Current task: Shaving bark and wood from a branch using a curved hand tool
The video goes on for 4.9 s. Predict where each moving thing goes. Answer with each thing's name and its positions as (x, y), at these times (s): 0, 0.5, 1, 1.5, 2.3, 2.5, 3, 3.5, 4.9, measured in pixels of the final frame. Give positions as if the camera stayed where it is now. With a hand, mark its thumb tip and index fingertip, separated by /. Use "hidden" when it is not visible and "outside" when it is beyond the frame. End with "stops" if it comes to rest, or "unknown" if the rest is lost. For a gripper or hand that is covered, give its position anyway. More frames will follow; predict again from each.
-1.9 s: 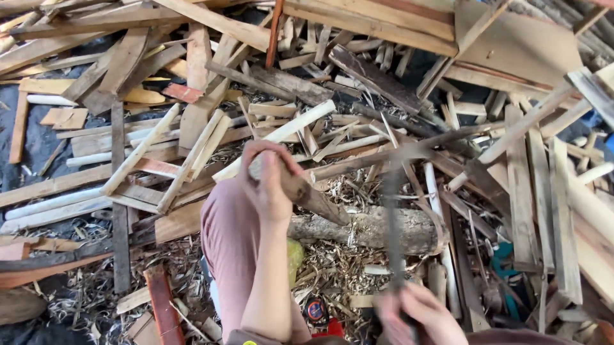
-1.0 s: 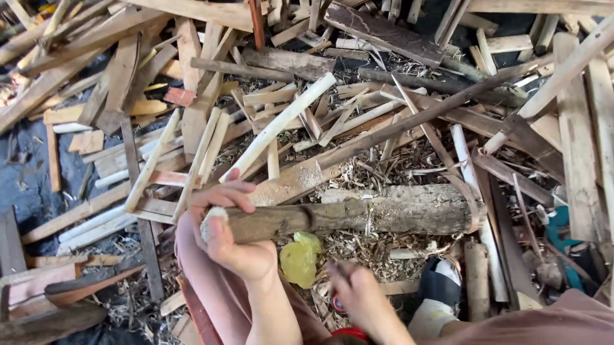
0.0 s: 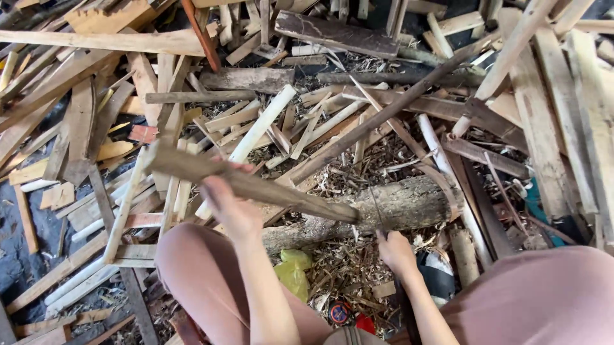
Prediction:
thick brown wooden branch: (257, 189) (266, 209) (352, 223) (402, 230) (292, 195) (271, 194) (253, 209) (266, 210) (260, 215)
curved billhook knife: (381, 225) (459, 202) (527, 221) (558, 217) (332, 211) (305, 223) (299, 225) (278, 235) (263, 251)
left hand: (206, 179)/(215, 155) (141, 218)/(159, 192) (236, 193)/(256, 183) (368, 202)/(351, 160) (286, 176)/(245, 148) (259, 175)/(231, 167) (228, 198)/(205, 194) (207, 213)/(195, 199) (184, 244)/(179, 214)
right hand: (386, 232)/(387, 240) (453, 226)/(435, 203) (483, 265)/(460, 229) (490, 278)/(485, 230) (338, 238)/(330, 245) (326, 262)/(318, 261) (319, 256)/(325, 246) (312, 269)/(309, 266) (295, 296)/(295, 297)

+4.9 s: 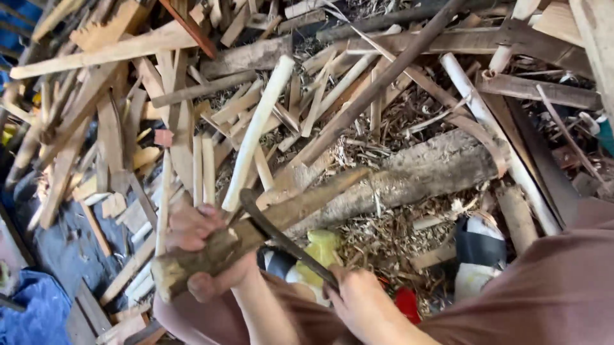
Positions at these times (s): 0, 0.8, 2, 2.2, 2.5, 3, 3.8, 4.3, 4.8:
thick brown wooden branch: (264, 226) (260, 229) (272, 232) (272, 236) (266, 238) (268, 234) (259, 234) (253, 231) (250, 225)
curved billhook knife: (293, 249) (309, 237) (326, 219) (352, 224) (377, 208) (323, 221) (322, 220) (375, 208) (362, 207)
left hand: (191, 268)/(188, 239) (174, 320)/(200, 243) (188, 322)/(223, 242) (188, 328)/(223, 244) (180, 325)/(221, 254) (217, 268)/(225, 251) (181, 306)/(168, 235) (190, 320)/(174, 225) (198, 243)/(205, 219)
right hand: (330, 290)/(330, 291) (343, 278)/(342, 278) (355, 252)/(355, 255) (363, 238)/(366, 253) (373, 224)/(377, 244) (336, 248)/(341, 264) (343, 252)/(343, 256) (373, 236)/(370, 250) (365, 223)/(367, 245)

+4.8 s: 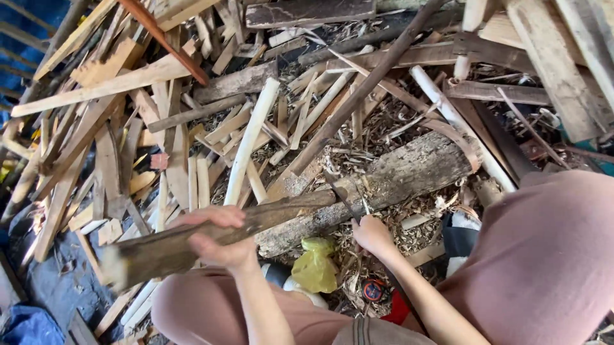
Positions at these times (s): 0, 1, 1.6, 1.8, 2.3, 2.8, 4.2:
thick brown wooden branch: (240, 224) (229, 232) (235, 233) (233, 237) (233, 244) (234, 237) (249, 228)
curved billhook knife: (349, 209) (282, 247) (297, 235) (318, 234) (329, 228) (280, 252) (358, 205)
left hand: (190, 242)/(196, 220) (201, 263)/(207, 233) (205, 260)/(192, 230) (204, 269)/(197, 231) (211, 290)/(221, 240) (199, 276)/(194, 236) (179, 277)/(172, 235)
right hand: (353, 224)/(357, 245) (317, 277)/(325, 290) (328, 265)/(330, 275) (324, 248)/(337, 263) (338, 244)/(339, 259) (316, 288)/(328, 293) (370, 222)/(378, 233)

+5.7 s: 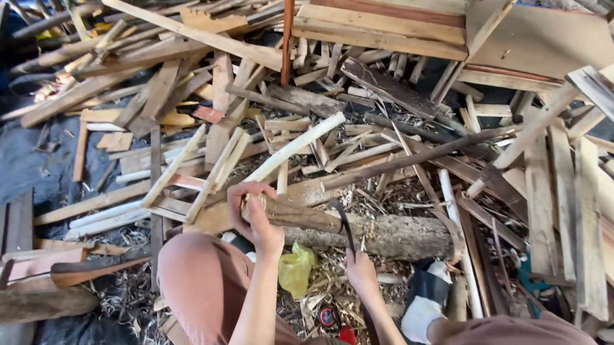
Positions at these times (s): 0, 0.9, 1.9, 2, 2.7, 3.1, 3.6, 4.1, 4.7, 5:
thick brown wooden branch: (293, 216) (295, 202) (287, 188) (282, 188) (286, 194) (285, 187) (275, 195) (290, 202) stops
curved billhook knife: (349, 238) (336, 243) (305, 226) (318, 229) (335, 248) (332, 247) (333, 232) (342, 223) (326, 238) (325, 242)
left hand: (253, 201)/(260, 191) (232, 199)/(250, 185) (211, 181)/(223, 159) (211, 173)/(219, 157) (277, 190)/(242, 167) (262, 204)/(266, 175) (261, 185)/(241, 179) (282, 203)/(271, 194) (269, 208)/(262, 200) (273, 212)/(266, 200)
right hand: (349, 252)/(346, 266) (345, 247)/(344, 269) (317, 240)/(320, 263) (322, 237)/(322, 257) (332, 268)/(342, 281) (332, 267)/(334, 282) (332, 250)/(327, 261) (338, 239)/(338, 265) (330, 262)/(328, 277) (328, 262)/(327, 284)

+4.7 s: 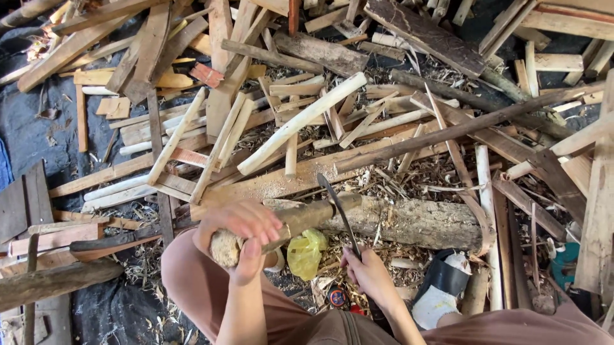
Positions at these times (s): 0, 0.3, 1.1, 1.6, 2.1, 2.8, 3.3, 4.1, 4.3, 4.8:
thick brown wooden branch: (288, 222) (293, 220) (302, 220) (300, 225) (314, 224) (296, 224) (298, 224) (295, 233) (286, 234) (302, 241)
curved billhook knife: (345, 222) (343, 228) (336, 234) (350, 236) (309, 239) (338, 234) (379, 232) (347, 236) (372, 233) (345, 235)
left hand: (262, 234)/(251, 228) (268, 238)/(256, 224) (253, 255)/(243, 226) (252, 248)/(240, 220) (243, 275)/(255, 251) (233, 260)/(218, 219) (248, 232)/(254, 214) (289, 225)/(297, 208) (284, 229)/(294, 212) (298, 244)/(305, 224)
right hand: (347, 251)/(343, 267) (344, 253)/(341, 275) (339, 251)/(339, 272) (347, 256)/(346, 272) (317, 274)/(314, 296) (337, 254)/(332, 275) (380, 265)/(367, 270) (346, 273)/(334, 268) (371, 294)/(359, 279) (349, 277)/(338, 279)

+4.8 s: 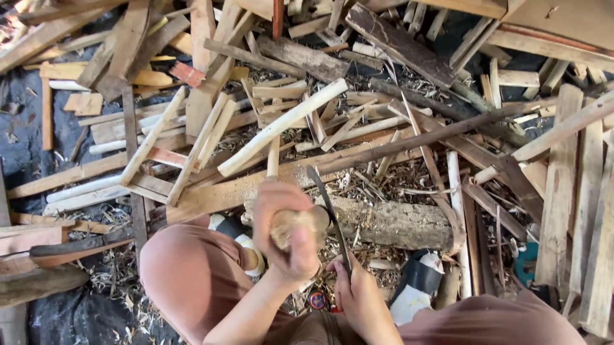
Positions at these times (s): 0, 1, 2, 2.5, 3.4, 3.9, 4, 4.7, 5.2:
thick brown wooden branch: (307, 224) (327, 237) (299, 231) (334, 228) (316, 209) (302, 214) (302, 219) (311, 179) (296, 165)
curved billhook knife: (336, 228) (340, 239) (336, 234) (313, 240) (284, 236) (313, 227) (309, 234) (313, 214) (328, 210)
left hand: (304, 225)/(309, 209) (311, 247)/(310, 223) (283, 248)/(266, 251) (284, 249)/(281, 211) (250, 224)/(247, 202) (232, 226)/(237, 193) (227, 233)/(233, 203) (246, 154)/(241, 131) (271, 140)/(254, 127)
right hand: (339, 269)/(329, 271) (350, 300)/(341, 288) (334, 267)/(328, 289) (323, 288)/(314, 283) (306, 293)/(295, 296) (311, 255)/(306, 272) (313, 271)/(315, 286) (315, 243)/(310, 266) (330, 243)/(325, 248)

